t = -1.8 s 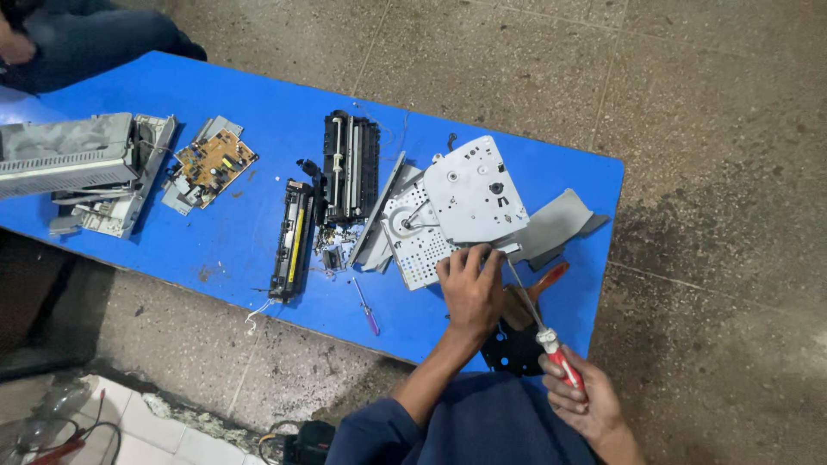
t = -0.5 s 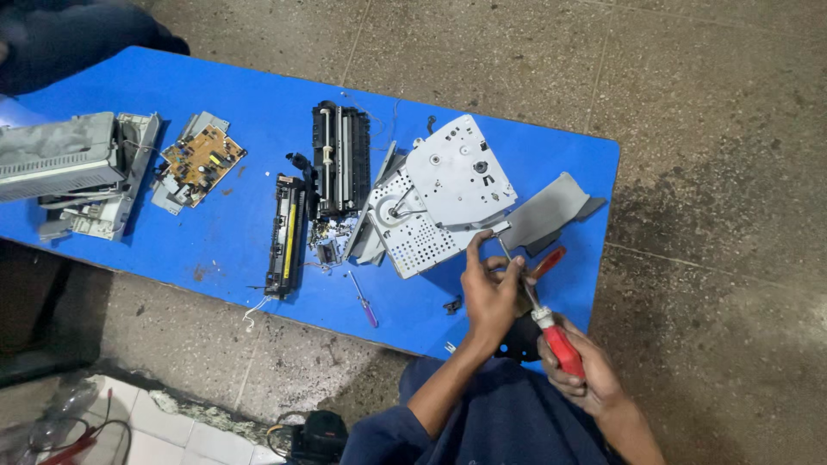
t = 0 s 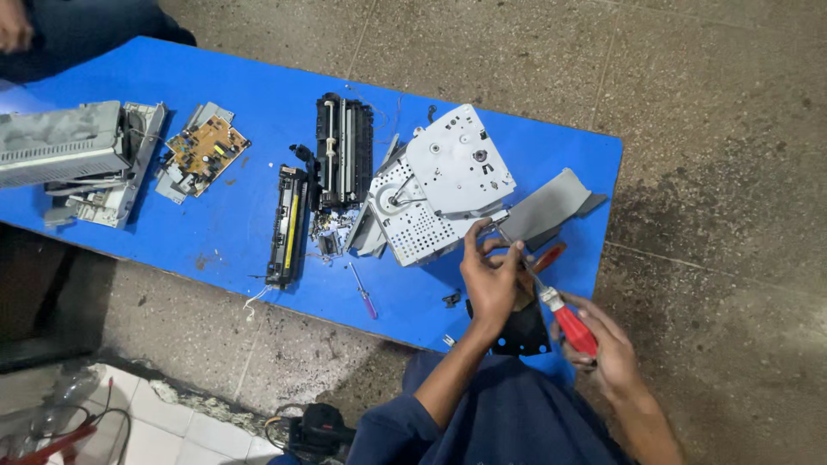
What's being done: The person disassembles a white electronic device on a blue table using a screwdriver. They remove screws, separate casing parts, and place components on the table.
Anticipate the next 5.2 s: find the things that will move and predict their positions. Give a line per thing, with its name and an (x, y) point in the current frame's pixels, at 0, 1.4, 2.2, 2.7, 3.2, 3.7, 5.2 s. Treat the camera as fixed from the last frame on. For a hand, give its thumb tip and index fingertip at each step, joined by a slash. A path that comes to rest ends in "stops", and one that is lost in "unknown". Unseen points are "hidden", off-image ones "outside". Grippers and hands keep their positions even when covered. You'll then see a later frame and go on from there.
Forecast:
red-handled screwdriver: (549, 296) (550, 298) (522, 295) (535, 301) (553, 288) (559, 290) (547, 274)
left hand: (518, 248)/(489, 221) (514, 249)/(515, 239) (491, 229)/(506, 237) (496, 237)/(511, 233) (510, 243)/(520, 241) (512, 235)/(520, 228) (510, 252)/(516, 234)
right hand: (580, 316)/(556, 297) (557, 332)/(568, 301) (516, 322)/(533, 304) (547, 325)/(543, 309) (562, 310)/(565, 279) (580, 294)/(557, 294) (550, 307)/(553, 274)

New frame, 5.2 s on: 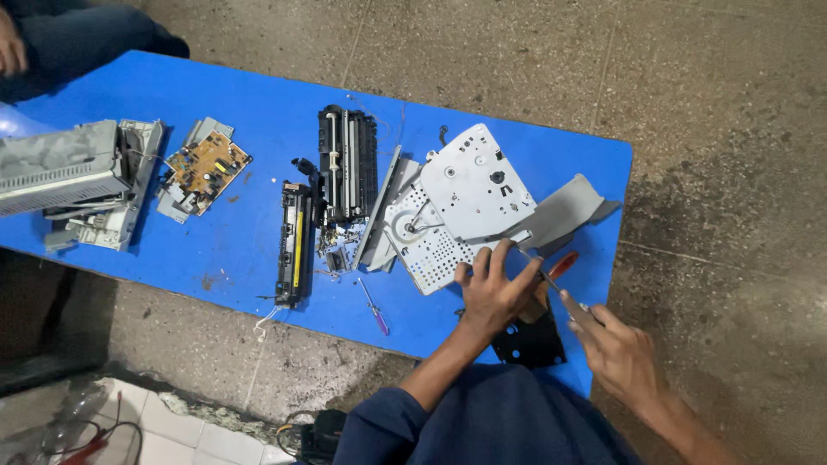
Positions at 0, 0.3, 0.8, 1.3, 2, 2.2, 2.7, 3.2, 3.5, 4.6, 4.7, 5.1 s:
left hand: (530, 280)/(536, 262) (522, 271)/(535, 255) (531, 268)/(533, 253) (534, 270)/(531, 253) (541, 272)/(531, 252) (538, 270)/(532, 250) (540, 269)/(532, 250) (535, 256)/(529, 248) (530, 251)/(527, 244) (531, 252)/(532, 247) (528, 254)/(530, 247) (524, 255)/(525, 247)
right hand: (575, 336)/(577, 303) (585, 323)/(570, 295) (607, 321)/(591, 295) (590, 327)/(591, 309) (605, 322)/(582, 299) (606, 325)/(599, 295) (598, 321)/(581, 303) (585, 318)/(579, 294) (590, 327)/(589, 300) (586, 324)/(573, 306) (587, 324)/(574, 306) (581, 335)/(586, 311)

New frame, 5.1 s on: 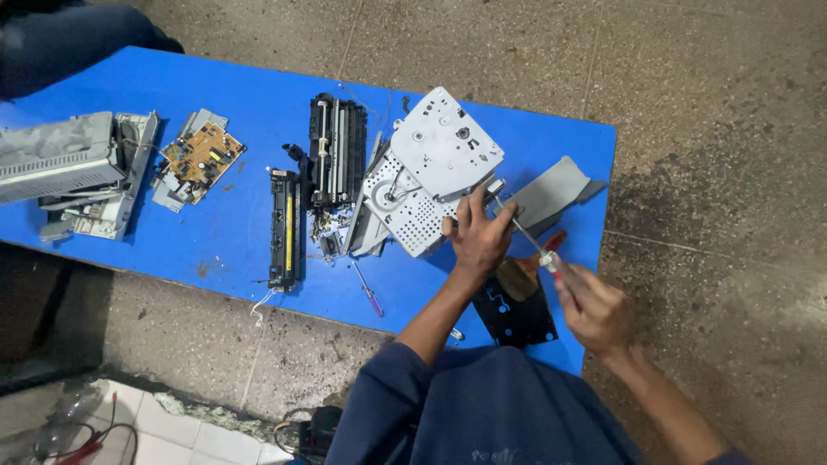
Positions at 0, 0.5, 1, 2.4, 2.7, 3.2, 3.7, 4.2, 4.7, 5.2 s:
red-handled screwdriver: (547, 258) (544, 261) (549, 259) (548, 256) (555, 282) (508, 296) (506, 322) stops
grey metal printer chassis: (433, 173) (434, 175) (442, 172) (436, 172) (440, 170) (439, 172) (448, 180) (444, 187) (440, 180) (439, 179)
left hand: (510, 215)/(511, 206) (517, 211)/(508, 202) (517, 215)/(518, 204) (517, 215)/(516, 206) (507, 221)/(500, 194) (435, 248)/(371, 231) (413, 245)/(389, 226) (495, 263)/(477, 235) (496, 254)/(479, 234) (494, 248)/(480, 234)
right hand: (563, 285)/(567, 261) (554, 292)/(558, 267) (571, 264)/(553, 251) (579, 268)/(556, 248) (562, 307)/(561, 281) (526, 262)/(528, 240) (502, 226)/(502, 210) (491, 250)/(496, 236) (496, 248)/(497, 236) (492, 241)/(493, 237)

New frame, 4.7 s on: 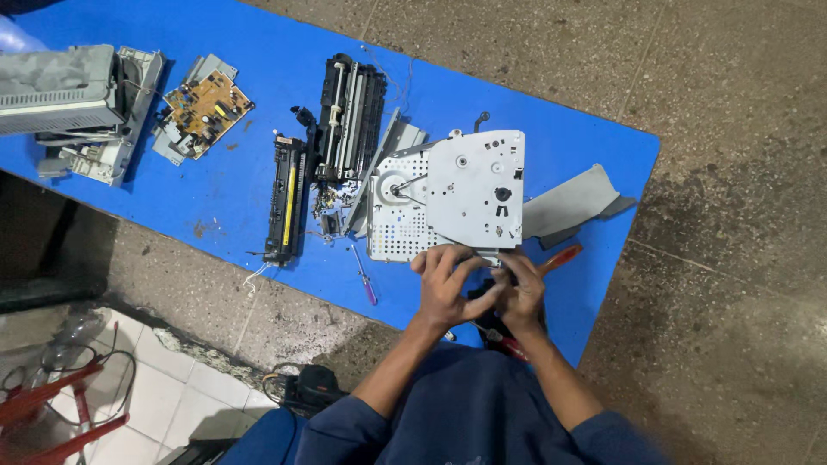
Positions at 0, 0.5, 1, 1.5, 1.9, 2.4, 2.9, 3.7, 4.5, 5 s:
grey metal printer chassis: (447, 198) (447, 195) (446, 198) (445, 216) (447, 292) (470, 300) (471, 286) (466, 305) (470, 311) (458, 296)
left hand: (497, 285)/(482, 263) (497, 277)/(483, 262) (472, 277)/(458, 260) (382, 225)/(379, 207) (378, 306)/(376, 285) (400, 314)/(391, 289) (403, 302)/(399, 279) (383, 310)/(417, 279) (383, 306)/(417, 301) (383, 289)/(411, 286)
right hand: (499, 268)/(501, 256) (495, 263)/(497, 256) (509, 264)/(522, 244) (497, 245)/(523, 195) (494, 338)/(533, 285) (511, 343)/(531, 296) (527, 324)/(542, 280) (537, 347)/(556, 305) (544, 349)/(563, 305) (522, 331)/(550, 282)

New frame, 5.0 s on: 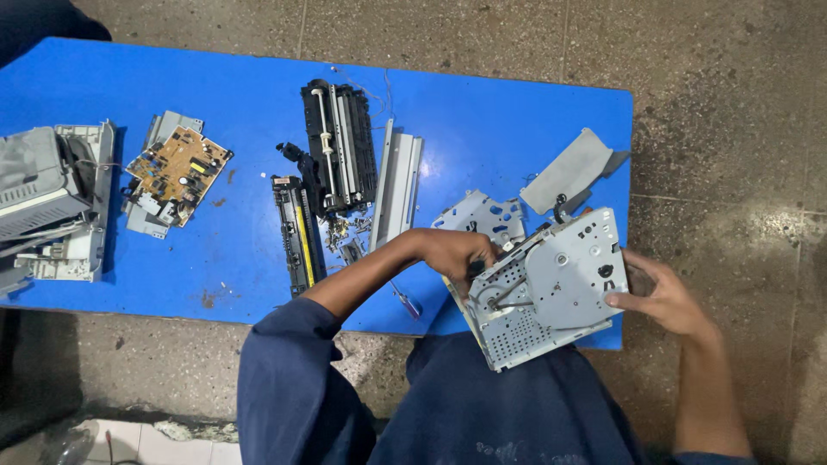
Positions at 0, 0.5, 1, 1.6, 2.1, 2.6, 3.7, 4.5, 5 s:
grey metal printer chassis: (539, 285) (533, 268) (533, 267) (516, 260) (518, 268) (520, 267) (532, 262) (531, 257) (528, 251)
left hand: (462, 300)/(489, 289) (462, 296)/(495, 281) (463, 294)/(499, 266) (473, 265)/(480, 252) (461, 277)/(480, 252) (456, 295)/(478, 279) (453, 293)/(482, 281) (454, 296)/(485, 281) (450, 287)/(486, 268)
right hand: (606, 300)/(608, 248) (501, 299)/(496, 281) (499, 300)/(494, 290) (484, 288)/(483, 284) (485, 298)/(478, 287) (493, 298)/(489, 287) (491, 300)/(490, 285) (493, 294)/(490, 280) (500, 272)/(512, 261)

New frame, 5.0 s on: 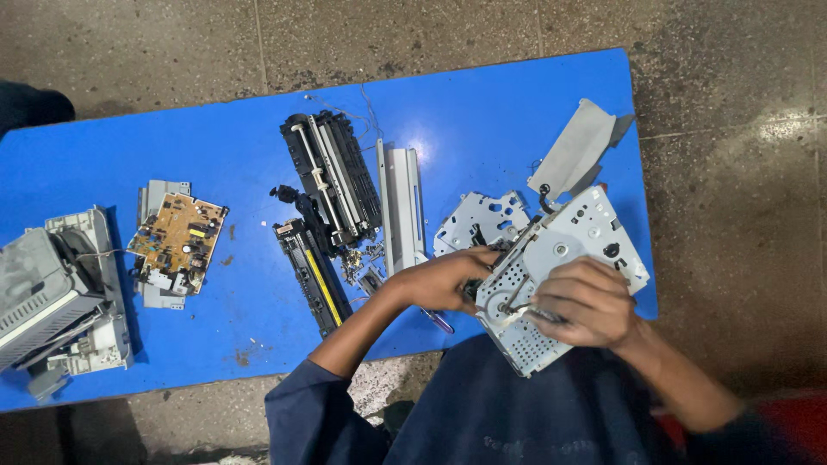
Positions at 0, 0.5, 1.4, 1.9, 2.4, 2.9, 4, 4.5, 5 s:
grey metal printer chassis: (550, 275) (529, 271) (613, 265) (614, 267) (572, 305) (543, 332) (512, 347) (510, 345) (503, 355)
left hand: (473, 318)/(507, 291) (472, 313)/(472, 251) (590, 299)/(563, 261) (610, 298)/(583, 254) (645, 308)/(608, 250) (586, 322)/(561, 255) (541, 297)/(528, 262) (546, 290)/(531, 253) (537, 302)/(517, 259)
right hand: (526, 306)/(537, 295) (545, 285)/(575, 225) (653, 334)/(667, 271) (675, 280)/(661, 258) (660, 229)/(667, 218) (585, 249)/(583, 231) (530, 265)/(517, 247) (531, 265)/(522, 247) (538, 264)/(521, 254)

